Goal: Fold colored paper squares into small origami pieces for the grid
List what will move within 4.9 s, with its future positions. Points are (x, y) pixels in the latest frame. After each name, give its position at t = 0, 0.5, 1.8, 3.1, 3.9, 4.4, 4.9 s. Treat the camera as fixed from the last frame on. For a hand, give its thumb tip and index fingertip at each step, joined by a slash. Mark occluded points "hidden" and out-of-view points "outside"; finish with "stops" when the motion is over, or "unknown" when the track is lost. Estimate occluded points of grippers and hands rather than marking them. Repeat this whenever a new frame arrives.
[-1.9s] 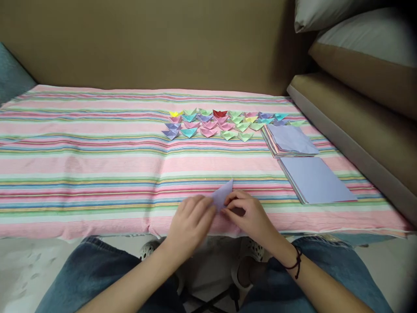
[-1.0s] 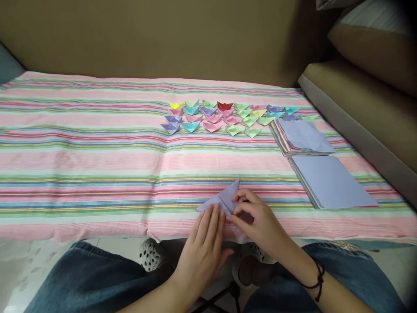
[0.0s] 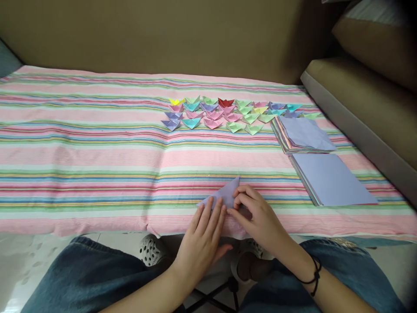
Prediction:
left hand: (233, 245)/(226, 208) (232, 244)/(226, 207) (230, 246)/(237, 213) (223, 240)/(233, 215) (222, 238)/(229, 214) (206, 231)/(204, 210) (195, 217)/(194, 206)
right hand: (232, 207)/(237, 213) (235, 205)/(237, 210) (236, 205)/(218, 195) (237, 215)/(217, 195) (235, 210)/(215, 195) stops

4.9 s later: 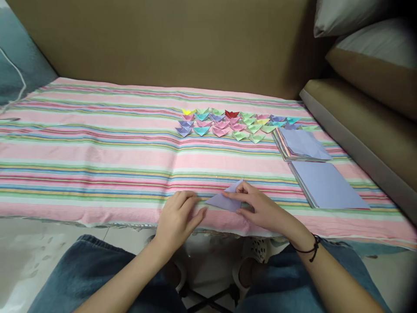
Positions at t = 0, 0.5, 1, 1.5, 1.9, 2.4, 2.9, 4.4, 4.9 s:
folded lavender origami paper: (227, 198) (227, 191) (234, 201) (230, 218) (229, 223) (231, 216) (230, 215) (232, 220) (232, 220)
left hand: (205, 210)/(204, 201) (211, 197)/(213, 198) (226, 196)/(215, 181) (230, 201)/(228, 205) (232, 201)/(230, 205) (229, 198)/(231, 198) (228, 198)/(229, 202) (234, 205)/(232, 200) (231, 204)/(231, 209)
right hand: (240, 209)/(222, 193) (237, 203)/(230, 199) (247, 190)/(245, 194) (232, 201)/(233, 205) (230, 205)/(230, 210) (232, 199)/(229, 205) (231, 201)/(228, 206) (234, 200)/(232, 201) (234, 200)/(232, 206)

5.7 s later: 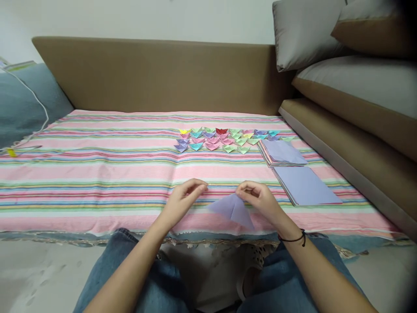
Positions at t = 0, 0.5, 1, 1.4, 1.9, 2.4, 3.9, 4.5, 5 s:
folded lavender origami paper: (233, 209) (222, 224) (233, 207) (234, 204) (236, 209) (221, 191) (225, 187) (217, 196) (218, 198)
left hand: (205, 187)/(208, 190) (223, 206)/(222, 212) (213, 198)/(210, 206) (209, 196)/(206, 203) (218, 203)/(224, 192) (212, 188)/(210, 193) (214, 200)/(210, 184) (220, 204)/(223, 191) (222, 202)/(222, 193)
right hand: (237, 192)/(239, 195) (224, 202)/(224, 207) (237, 190)/(239, 194) (241, 188)/(242, 192) (236, 192)/(238, 197) (242, 182)/(221, 184) (230, 193)/(237, 184) (225, 206)/(226, 198) (225, 203)/(227, 202)

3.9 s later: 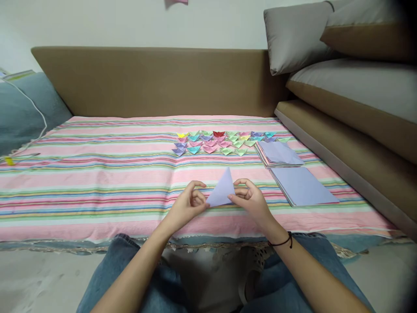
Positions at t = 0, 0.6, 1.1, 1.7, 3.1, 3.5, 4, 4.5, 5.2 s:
folded lavender origami paper: (222, 190) (215, 200) (215, 201) (219, 202) (226, 187) (229, 193) (228, 193) (231, 192) (232, 193)
left hand: (212, 204)/(207, 188) (217, 207)/(221, 194) (220, 205)/(220, 196) (221, 207)/(224, 200) (217, 194)/(214, 186) (220, 198)/(217, 197) (222, 199)/(215, 192) (218, 196)/(214, 189) (218, 197)/(216, 200)
right hand: (227, 196)/(235, 187) (223, 209)/(223, 201) (222, 206)/(224, 205) (222, 208)/(227, 192) (226, 192)/(231, 177) (222, 194)/(226, 196) (225, 192)/(231, 200) (230, 190)/(235, 198) (232, 191)/(238, 198)

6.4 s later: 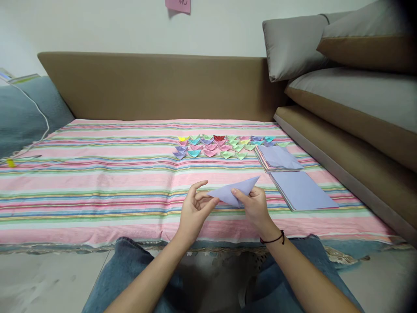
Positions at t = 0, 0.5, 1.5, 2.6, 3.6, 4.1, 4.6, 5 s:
folded lavender origami paper: (233, 193) (229, 194) (226, 192) (219, 190) (226, 213) (221, 215) (217, 189) (217, 189)
left hand: (216, 197)/(208, 182) (226, 201)/(210, 188) (232, 207)/(220, 193) (212, 192)/(211, 192) (221, 205)/(209, 190) (215, 205)/(203, 190) (211, 193)/(210, 192) (215, 200)/(213, 194)
right hand: (232, 190)/(239, 199) (226, 192)/(235, 202) (226, 188)/(227, 194) (229, 191)/(227, 186) (219, 201)/(219, 201) (238, 185)/(238, 188) (216, 204)/(217, 193) (217, 202)/(224, 189)

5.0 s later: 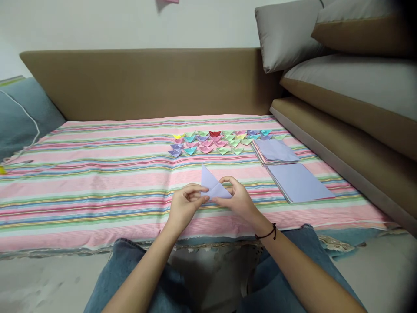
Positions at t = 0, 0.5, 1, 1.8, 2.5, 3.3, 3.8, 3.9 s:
folded lavender origami paper: (213, 186) (202, 183) (212, 185) (214, 186) (227, 195) (223, 186) (213, 181) (213, 180)
left hand: (211, 197)/(208, 191) (197, 188)/(194, 184) (217, 198)/(208, 188) (217, 196)/(211, 183) (218, 203)/(219, 188) (211, 193)/(208, 189) (203, 190)/(199, 186) (204, 190)/(199, 187)
right hand: (213, 199)/(220, 185) (230, 182)/(228, 179) (216, 192)/(210, 185) (219, 188)/(215, 180) (220, 194)/(219, 187) (221, 188)/(216, 184) (233, 188)/(221, 181) (232, 188)/(221, 182)

